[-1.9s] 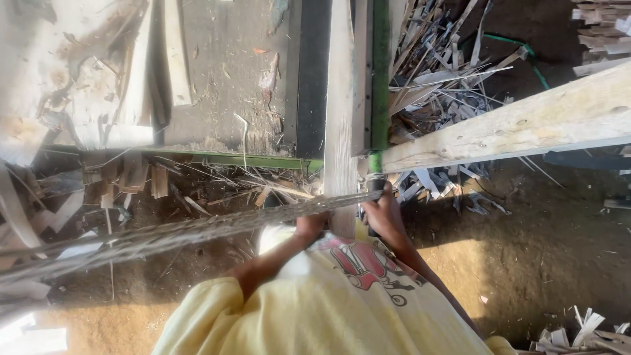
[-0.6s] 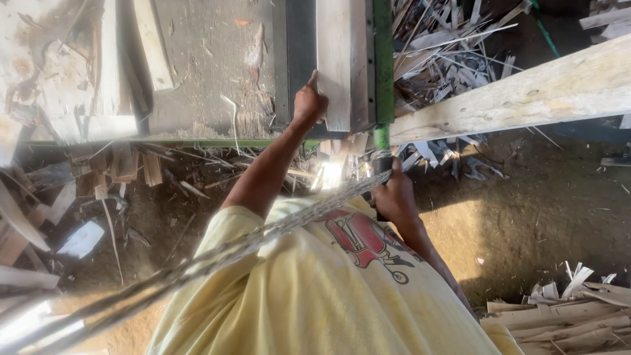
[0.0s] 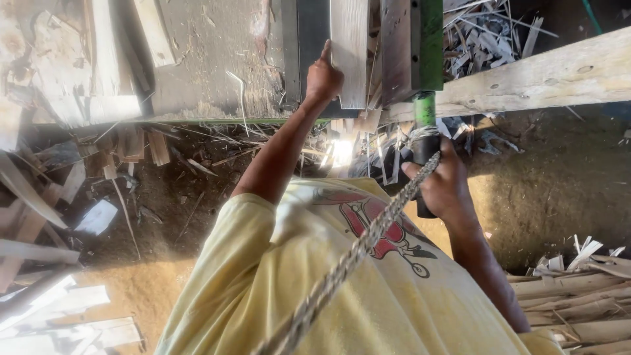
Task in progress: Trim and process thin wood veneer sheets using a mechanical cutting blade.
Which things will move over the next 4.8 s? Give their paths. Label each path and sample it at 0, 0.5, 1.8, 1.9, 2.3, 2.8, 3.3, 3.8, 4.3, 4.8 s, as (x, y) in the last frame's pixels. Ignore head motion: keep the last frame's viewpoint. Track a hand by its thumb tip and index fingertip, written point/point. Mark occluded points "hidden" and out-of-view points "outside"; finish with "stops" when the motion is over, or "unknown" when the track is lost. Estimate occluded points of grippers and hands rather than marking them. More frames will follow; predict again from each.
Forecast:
green cutter blade lever with black handle: (421, 64) (383, 49) (412, 54) stops
long narrow veneer strip: (349, 51) (334, 13) (121, 246) (94, 289) outside hidden hidden hidden hidden hidden
left hand: (327, 73)/(325, 40) (325, 77)/(316, 44) (196, 265)/(189, 253) (170, 293)/(162, 283) outside (98, 348)/(102, 342) (107, 232)/(102, 213) (298, 140)/(293, 124) (322, 70)/(309, 51) (333, 65)/(311, 44)
right hand: (404, 165)/(417, 149) (373, 167)/(382, 149) (280, 216)/(270, 205) (238, 251)/(230, 237) outside (190, 276)/(184, 262) (254, 244)/(254, 230) (350, 212)/(354, 206) (357, 170)/(354, 172) (357, 108)/(366, 104)

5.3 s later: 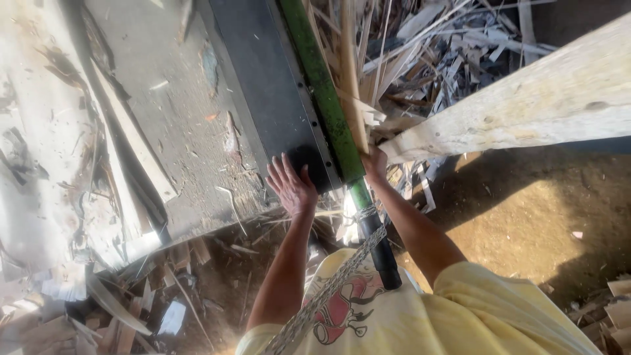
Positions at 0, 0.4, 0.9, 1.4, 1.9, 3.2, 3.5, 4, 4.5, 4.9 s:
green cutter blade lever with black handle: (327, 113) (327, 113) (327, 113) (327, 113) (327, 113) (340, 155) (336, 146) (339, 154) (337, 162) (344, 167)
wide veneer sheet with an oval hole: (351, 79) (352, 34) (269, 16) (178, 111) (173, 137) (189, 187) (187, 187) (184, 192) (222, 173) (227, 163)
left hand: (303, 164)/(280, 154) (302, 165)/(279, 152) (190, 156)/(153, 115) (79, 206)/(68, 176) (128, 174)/(139, 158) (239, 221)/(241, 213) (142, 229)/(154, 225) (217, 204)/(211, 200) (174, 230)/(176, 243) (230, 185)/(229, 187)
right hand: (356, 150)/(360, 149) (373, 141)/(378, 137) (356, 153)/(351, 145) (320, 176)/(290, 167) (310, 182)/(286, 181) (369, 257)/(377, 207) (367, 251)/(372, 211) (369, 256)/(374, 209) (369, 255)/(376, 205) (378, 254)/(387, 204)

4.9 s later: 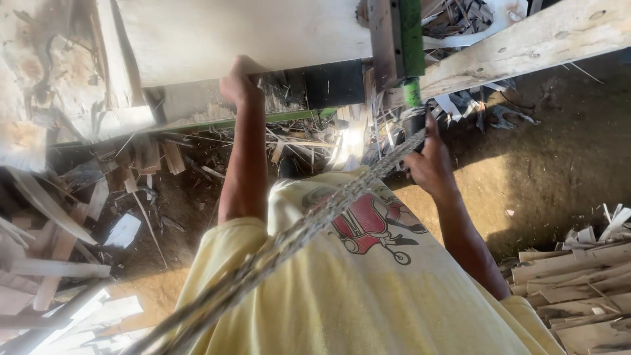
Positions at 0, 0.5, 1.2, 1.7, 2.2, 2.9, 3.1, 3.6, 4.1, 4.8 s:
green cutter blade lever with black handle: (404, 49) (422, 41) (421, 45) (386, 58) (412, 46) (405, 33) (405, 33) (405, 33) (401, 34) (389, 31)
wide veneer sheet with an oval hole: (251, 35) (252, 35) (248, 32) (254, 36) (282, 63) (293, 54) (303, 43) (323, 52) (332, 29) (338, 13)
left hand: (249, 62)/(248, 64) (247, 55)/(251, 59) (244, 49)/(250, 56) (246, 63)/(246, 68) (236, 53)/(240, 50) (296, 122)/(257, 100) (325, 93)/(309, 59) (302, 84)/(305, 84) (313, 73)/(300, 31) (317, 23)/outside
right hand: (405, 153)/(428, 103) (419, 146)/(443, 93) (410, 144)/(428, 110) (378, 148)/(394, 126) (399, 141)/(393, 132) (337, 139)/(335, 136) (338, 126)/(342, 119) (354, 143)/(346, 124) (394, 141)/(405, 109) (390, 143)/(405, 103)

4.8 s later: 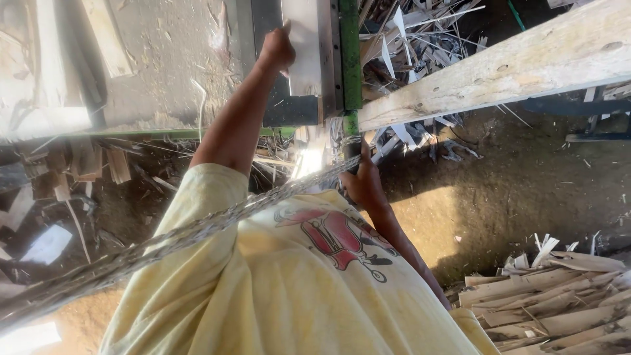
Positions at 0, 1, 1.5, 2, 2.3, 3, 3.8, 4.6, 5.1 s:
green cutter blade lever with black handle: (347, 69) (343, 68) (330, 72) (338, 71) (336, 75) (342, 38) (351, 86) (333, 72) (333, 72)
wide veneer sheet with an oval hole: (304, 44) (306, 48) (304, 49) (278, 49) (254, 71) (100, 127) hidden hidden hidden
left hand: (283, 51)/(287, 19) (293, 35)/(292, 22) (295, 40)/(288, 19) (287, 77)/(256, 34) (261, 105)/(260, 104) (179, 174)/(165, 163) (248, 123)/(242, 104) (276, 84)/(270, 74) (289, 82)/(266, 68)
right hand: (344, 172)/(360, 136) (337, 169)/(353, 133) (327, 168)/(343, 139) (335, 176)/(345, 147) (332, 179)/(342, 154) (355, 172)/(361, 153) (347, 171)/(350, 151) (345, 116)/(337, 112) (328, 90)/(341, 88)

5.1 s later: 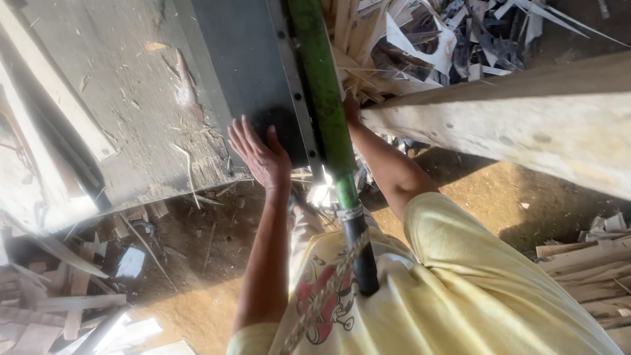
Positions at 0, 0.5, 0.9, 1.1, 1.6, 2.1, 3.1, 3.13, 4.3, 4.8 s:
pale rectangular veneer strip: hidden hidden hidden hidden (340, 31) outside (97, 64) stops
slender tapered veneer scrap: hidden hidden hidden hidden hidden hidden hidden hidden outside (120, 109)
wider tapered veneer scrap: hidden hidden hidden hidden hidden hidden hidden hidden (132, 41) (66, 268)
left hand: (269, 126)/(242, 117) (266, 122)/(236, 114) (270, 121)/(239, 112) (269, 123)/(240, 113) (272, 127)/(242, 118) (270, 132)/(240, 121) (274, 133)/(248, 121) (274, 133)/(248, 121) (264, 144)/(227, 128) (175, 153)/(141, 164)
right hand: (328, 98)/(345, 88) (298, 76)/(312, 67) (288, 65)/(299, 61) (294, 88)/(302, 88) (353, 104)/(357, 97) (390, 57)/(410, 20) (380, 36)/(382, 39) (381, 35)/(383, 38) (216, 125)/(217, 11) (296, 151)/(290, 117)

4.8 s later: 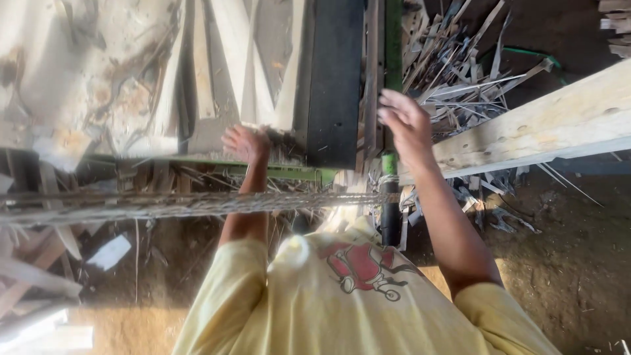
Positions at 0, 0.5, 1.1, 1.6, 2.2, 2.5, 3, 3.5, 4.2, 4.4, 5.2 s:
green cutter blade lever with black handle: (386, 84) (386, 84) (388, 100) (385, 110) (393, 124) stops
pale rectangular veneer strip: (238, 49) (238, 49) (188, 85) (285, 87) (325, 121) (298, 124) (268, 153) (221, 211) hidden hidden hidden
wider tapered veneer scrap: (291, 67) (291, 67) (291, 67) (291, 67) (291, 67) (291, 67) (291, 67) (291, 67) (291, 67) (291, 67) (258, 57)
left hand: (261, 127)/(232, 127) (267, 117)/(239, 122) (191, 127)/(182, 123) (275, 137)/(266, 133) (311, 183)/(304, 165) (321, 173)/(310, 155) (280, 173)/(283, 171) (279, 264)/(285, 258) (134, 290)/(132, 279) (156, 281)/(158, 270) (202, 190)/(206, 180)
right hand: (382, 111)/(384, 93) (405, 173)/(405, 162) (409, 177)/(397, 174) (391, 207)/(386, 173) (360, 197)/(349, 188) (324, 196)/(323, 179) (319, 212)/(323, 199) (293, 238)/(285, 228) outside (122, 269)/(119, 254) (302, 104)/(317, 87)

